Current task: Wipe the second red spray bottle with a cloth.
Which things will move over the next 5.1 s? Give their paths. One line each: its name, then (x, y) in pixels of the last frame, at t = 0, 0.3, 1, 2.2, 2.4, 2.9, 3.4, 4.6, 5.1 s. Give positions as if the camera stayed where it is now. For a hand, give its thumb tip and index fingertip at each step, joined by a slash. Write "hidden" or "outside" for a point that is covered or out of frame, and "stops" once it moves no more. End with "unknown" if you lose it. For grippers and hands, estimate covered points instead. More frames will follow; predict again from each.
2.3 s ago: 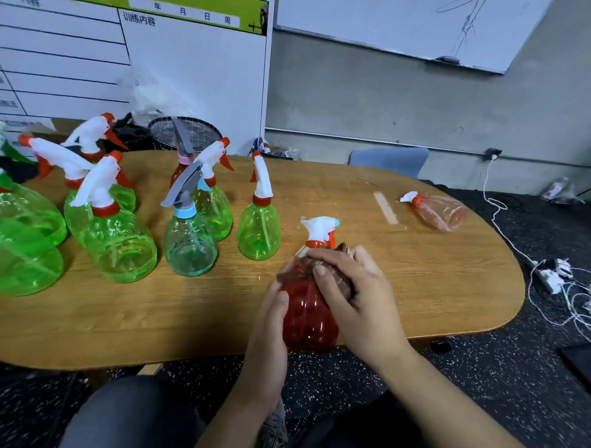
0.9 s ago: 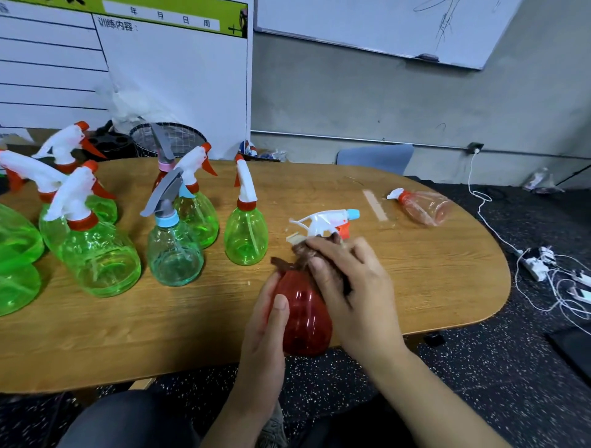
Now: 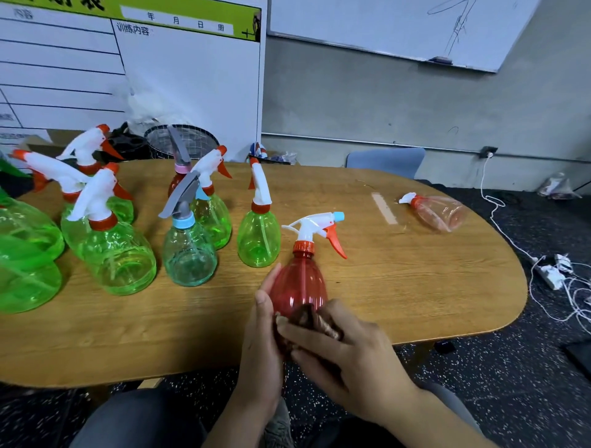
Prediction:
red spray bottle with blue nozzle tip: (299, 286) (309, 299) (318, 294) (314, 305) (303, 289) (306, 284) (314, 297) (301, 292) (297, 309)
brown cloth: (316, 325) (337, 274) (357, 313) (345, 283) (324, 324) (331, 308) (358, 297) (322, 323) (324, 302)
left hand: (267, 290)/(286, 263) (280, 291)/(297, 266) (314, 298)/(299, 262) (310, 302)/(302, 267) (289, 297)/(292, 265) (289, 290)/(297, 264) (330, 310)/(302, 263) (281, 291)/(283, 264) (283, 291)/(284, 265)
right hand: (297, 347)/(282, 321) (330, 271)/(318, 249) (355, 301)/(345, 284) (332, 280)/(319, 257) (298, 351)/(285, 322) (313, 327)/(301, 295) (357, 276)/(344, 259) (304, 342)/(295, 310) (312, 305)/(304, 276)

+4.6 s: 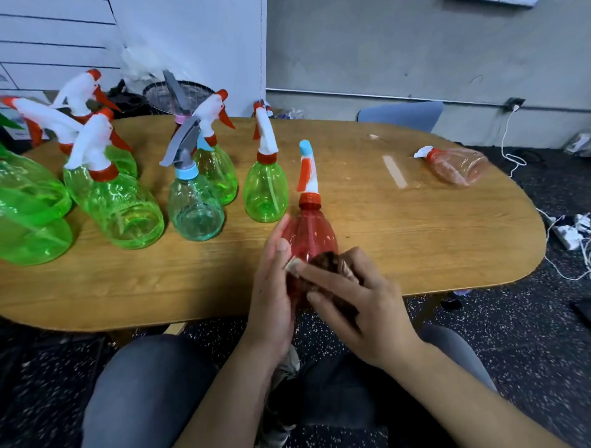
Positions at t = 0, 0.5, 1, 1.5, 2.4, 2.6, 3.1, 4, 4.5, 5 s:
red spray bottle with blue nozzle tip: (310, 242) (306, 259) (316, 253) (318, 243) (312, 236) (312, 238) (311, 240) (318, 246) (323, 255) (331, 251)
brown cloth: (332, 270) (334, 249) (340, 228) (365, 253) (332, 248) (335, 258) (329, 269) (365, 255) (353, 212) (370, 183)
left hand: (289, 240)/(291, 215) (292, 240)/(293, 217) (298, 240)/(303, 216) (293, 237)/(294, 213) (280, 237)/(298, 217) (284, 235)/(299, 212) (277, 233)/(294, 211) (350, 279)/(303, 222) (346, 283)/(314, 228) (352, 284)/(318, 223)
right hand: (314, 288)/(304, 258) (322, 253)/(314, 225) (336, 222)/(330, 202) (359, 245)/(353, 223) (310, 260)/(301, 240) (317, 277)/(306, 255) (316, 290)/(302, 266) (353, 246)/(350, 230) (335, 214)/(328, 199) (356, 176)/(356, 161)

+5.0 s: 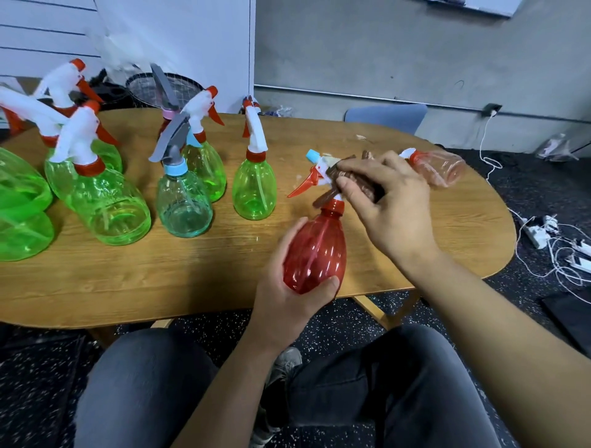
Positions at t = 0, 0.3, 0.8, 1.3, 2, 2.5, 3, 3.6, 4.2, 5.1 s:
red spray bottle with blue nozzle tip: (318, 248) (319, 250) (316, 247) (312, 245) (320, 247) (312, 244) (311, 245) (306, 244) (309, 230) (313, 227)
brown cloth: (356, 183) (331, 184) (334, 185) (353, 204) (367, 160) (368, 167) (365, 172) (327, 189) (344, 267) (348, 268)
left hand: (337, 279)/(306, 221) (340, 283)/(311, 223) (339, 282)/(306, 221) (337, 278)/(302, 220) (344, 284)/(311, 224) (332, 279)/(302, 220) (337, 277)/(302, 217) (329, 268)/(293, 215) (325, 242)/(297, 210) (311, 232)/(294, 204)
right hand: (342, 176)/(343, 161) (316, 182)/(317, 166) (319, 184)/(319, 169) (333, 196)/(332, 183) (354, 143)/(346, 136) (356, 152)/(350, 156) (350, 165)/(347, 157) (313, 189)/(312, 170) (341, 242)/(329, 228) (342, 241)/(332, 226)

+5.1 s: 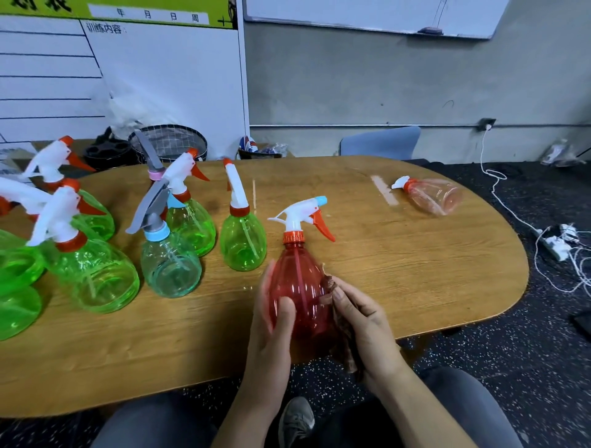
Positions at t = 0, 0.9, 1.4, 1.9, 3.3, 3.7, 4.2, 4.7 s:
red spray bottle with blue nozzle tip: (298, 285) (291, 300) (295, 297) (292, 298) (285, 292) (282, 292) (289, 292) (294, 292)
brown cloth: (342, 323) (311, 271) (331, 227) (314, 248) (341, 254) (337, 255) (353, 213) (350, 210)
left hand: (295, 293)/(279, 259) (318, 326)/(279, 271) (324, 333)/(280, 268) (322, 330)/(279, 268) (315, 323)/(271, 264) (311, 320)/(265, 263) (316, 325)/(271, 265) (321, 327)/(277, 264)
right hand: (333, 293)/(322, 276) (299, 269)/(294, 249) (317, 222)/(319, 206) (297, 245)/(295, 228) (328, 252)/(327, 235) (324, 254)/(322, 236) (344, 205)/(341, 195) (339, 200)/(334, 190)

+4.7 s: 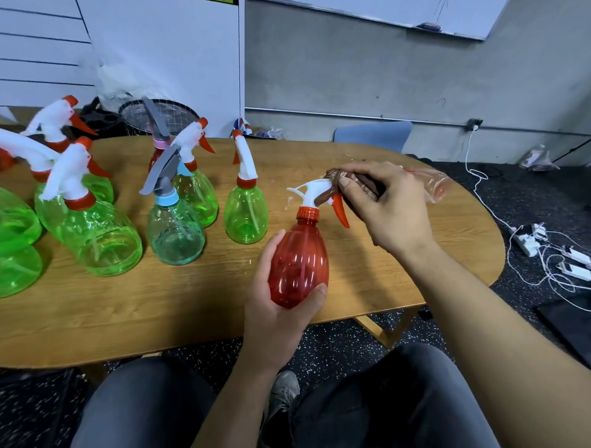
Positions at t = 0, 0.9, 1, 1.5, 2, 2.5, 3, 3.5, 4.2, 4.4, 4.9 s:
red spray bottle with blue nozzle tip: (300, 259) (311, 269) (302, 260) (329, 261) (347, 227) (390, 233) (483, 264) hidden (445, 297) (378, 280) (368, 236)
brown cloth: (356, 185) (328, 199) (346, 193) (364, 245) (450, 206) (473, 279) outside hidden outside (507, 320) (402, 263)
left hand: (325, 290)/(285, 232) (343, 304)/(305, 241) (335, 294)/(292, 234) (369, 307)/(306, 219) (388, 281)/(337, 176) (425, 282)/(387, 156) (533, 356)/(479, 120) unknown
right hand: (347, 175)/(342, 166) (326, 185)/(312, 197) (343, 176)/(322, 174) (354, 216)/(334, 212) (437, 186)/(427, 164) (486, 267)/(419, 201) unknown

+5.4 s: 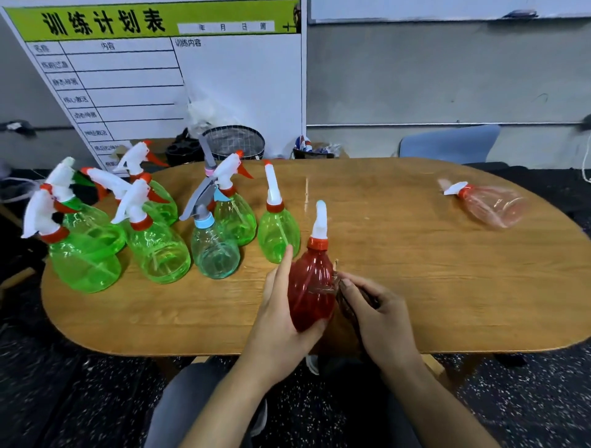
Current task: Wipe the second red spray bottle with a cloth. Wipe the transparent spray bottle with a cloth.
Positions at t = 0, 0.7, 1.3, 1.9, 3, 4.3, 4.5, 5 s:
red spray bottle with blue nozzle tip: (312, 282) (277, 245) (280, 241) stops
brown cloth: (351, 300) (307, 265) (392, 272) outside (545, 213) (474, 331) (434, 332) (333, 317)
transparent pinkish spray bottle: (491, 205) (491, 205) (491, 205) (491, 205) (498, 205) (401, 280) (364, 289) (300, 301)
left hand: (328, 318)/(290, 244) (286, 269)/(258, 222) (337, 264)/(287, 196) outside/(589, 150) (515, 213)/(493, 180) (404, 304)/(382, 245) (397, 330)/(340, 240) (266, 295)/(275, 258)
right hand: (345, 285)/(337, 273) (304, 252)/(296, 242) (394, 249)/(383, 236) outside (560, 198)/(540, 200) (493, 308)/(463, 287) (456, 314)/(420, 293) (335, 312)/(325, 281)

